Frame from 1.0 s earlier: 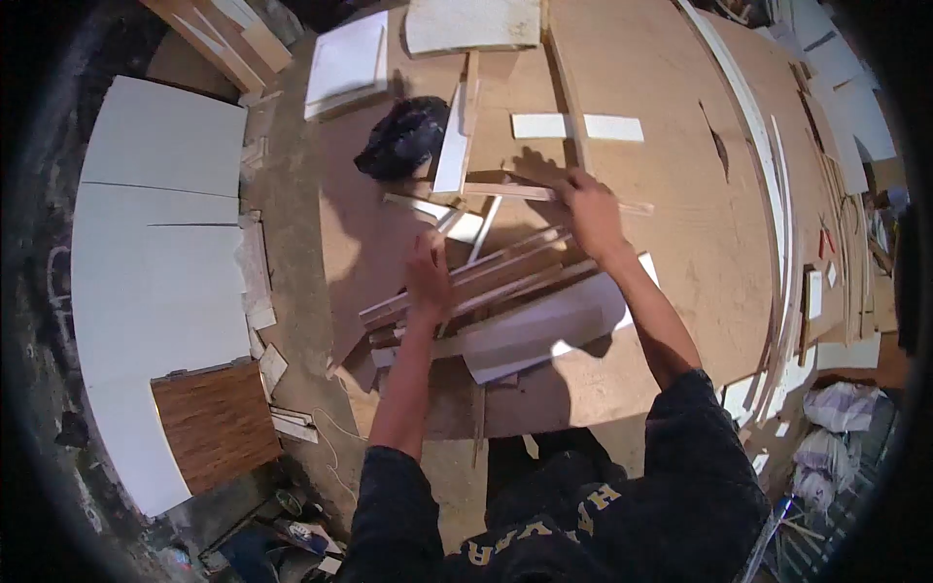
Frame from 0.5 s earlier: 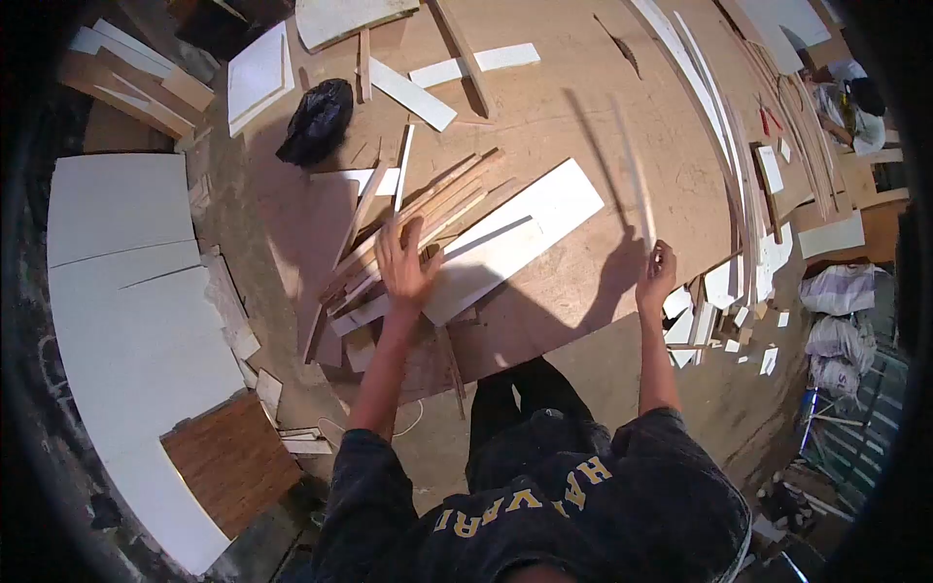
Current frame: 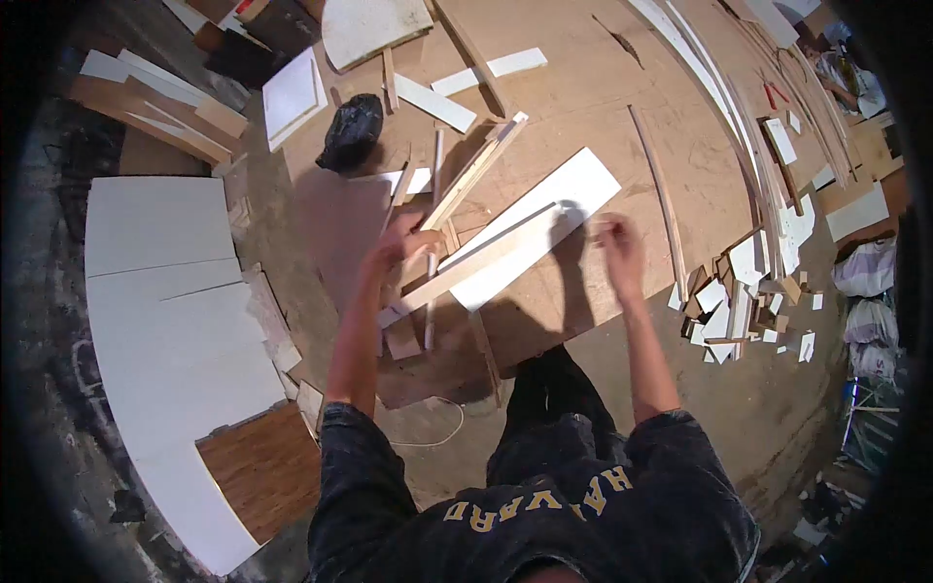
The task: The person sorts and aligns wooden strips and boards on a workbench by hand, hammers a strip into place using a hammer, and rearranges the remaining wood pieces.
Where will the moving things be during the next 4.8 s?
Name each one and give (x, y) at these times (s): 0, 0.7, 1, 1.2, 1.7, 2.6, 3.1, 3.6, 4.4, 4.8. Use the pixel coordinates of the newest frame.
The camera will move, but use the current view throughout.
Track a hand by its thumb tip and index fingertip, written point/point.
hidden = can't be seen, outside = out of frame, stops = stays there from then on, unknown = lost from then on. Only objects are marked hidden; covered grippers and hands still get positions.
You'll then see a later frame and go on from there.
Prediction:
bundle of wooden strips: (456, 189) (458, 231) (467, 253) (476, 252) (556, 240) (580, 161) (528, 212) (456, 179) (372, 298) (367, 268)
white-faced and plain wooden strips: (488, 223) (513, 225) (522, 234) (529, 240) (669, 216) (695, 186) (690, 178) (686, 203) (686, 203) (699, 180)
wide white board: (538, 229) (538, 229) (538, 229) (538, 229) (538, 229) (538, 229) (568, 207) (432, 143) (332, 223) (327, 219)
long narrow pale plank: (469, 264) (469, 264) (469, 264) (469, 264) (469, 264) (469, 264) (469, 264) (382, 276) hidden hidden
left hand: (438, 236)/(436, 224) (464, 252)/(486, 214) (482, 254)/(489, 234) (500, 256)/(509, 244) (579, 227)/(576, 209) (596, 207)/(593, 197) (519, 268)/(495, 211) (458, 218)/(389, 184) (368, 262)/(330, 249) (368, 257)/(327, 255)
right hand: (601, 226)/(600, 218) (501, 250)/(501, 233) (519, 245)/(522, 227) (527, 258)/(533, 233) (671, 238)/(687, 216) (696, 221)/(700, 207) (663, 244)/(692, 208) (572, 248)/(581, 225) (443, 264)/(452, 228) (678, 257)/(707, 227)

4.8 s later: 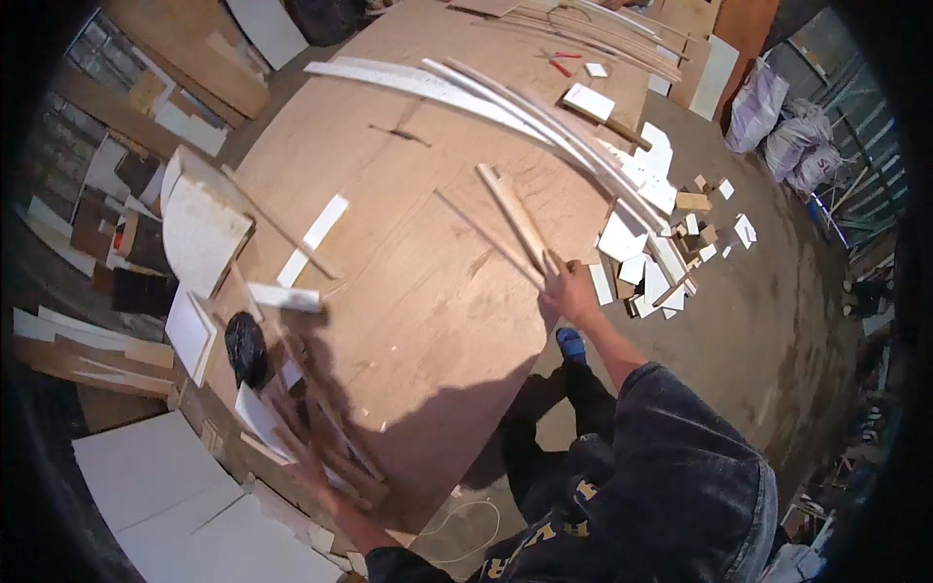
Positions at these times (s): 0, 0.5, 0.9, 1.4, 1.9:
thin wooden strip: (491, 239) (551, 145) (580, 127) hidden hidden
white-faced and plain wooden strips: (518, 222) (566, 142) (586, 128) (634, 178) hidden
left hand: (313, 443)/(284, 455) (460, 335)/(424, 336) (511, 304)/(476, 291) (501, 360)/(481, 354) (556, 500)/(555, 500)
right hand: (545, 295)/(555, 250) (606, 205)/(601, 172) (598, 153)/(601, 134) (604, 313)/(601, 314) (520, 379)/(517, 363)

